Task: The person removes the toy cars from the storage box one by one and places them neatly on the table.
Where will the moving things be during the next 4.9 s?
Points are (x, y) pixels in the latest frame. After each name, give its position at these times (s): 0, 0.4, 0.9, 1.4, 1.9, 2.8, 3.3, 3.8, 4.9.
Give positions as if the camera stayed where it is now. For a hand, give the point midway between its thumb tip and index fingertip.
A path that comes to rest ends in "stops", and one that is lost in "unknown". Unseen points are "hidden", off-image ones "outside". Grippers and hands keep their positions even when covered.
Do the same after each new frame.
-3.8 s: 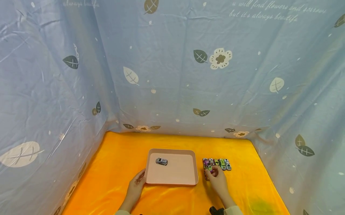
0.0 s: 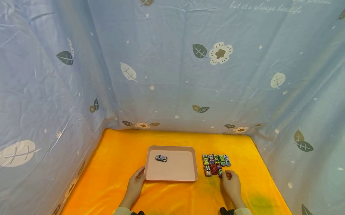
silver and black toy car: (161, 158) (161, 158) (161, 158) (161, 158) (161, 158) (161, 159) (161, 159) (163, 165) (197, 160)
right hand: (226, 173) (222, 164) (195, 158) (177, 161) (171, 161) (164, 162) (163, 163) (166, 168) (199, 162)

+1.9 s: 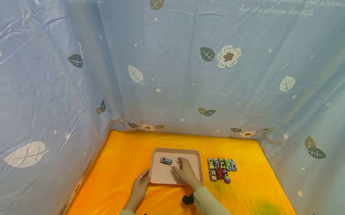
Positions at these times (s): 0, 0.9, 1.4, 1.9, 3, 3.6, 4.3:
silver and black toy car: (166, 161) (166, 161) (166, 162) (168, 168) (202, 163) (211, 167) (225, 171)
right hand: (176, 164) (169, 165) (168, 166) (171, 171) (204, 166) (213, 171) (228, 173)

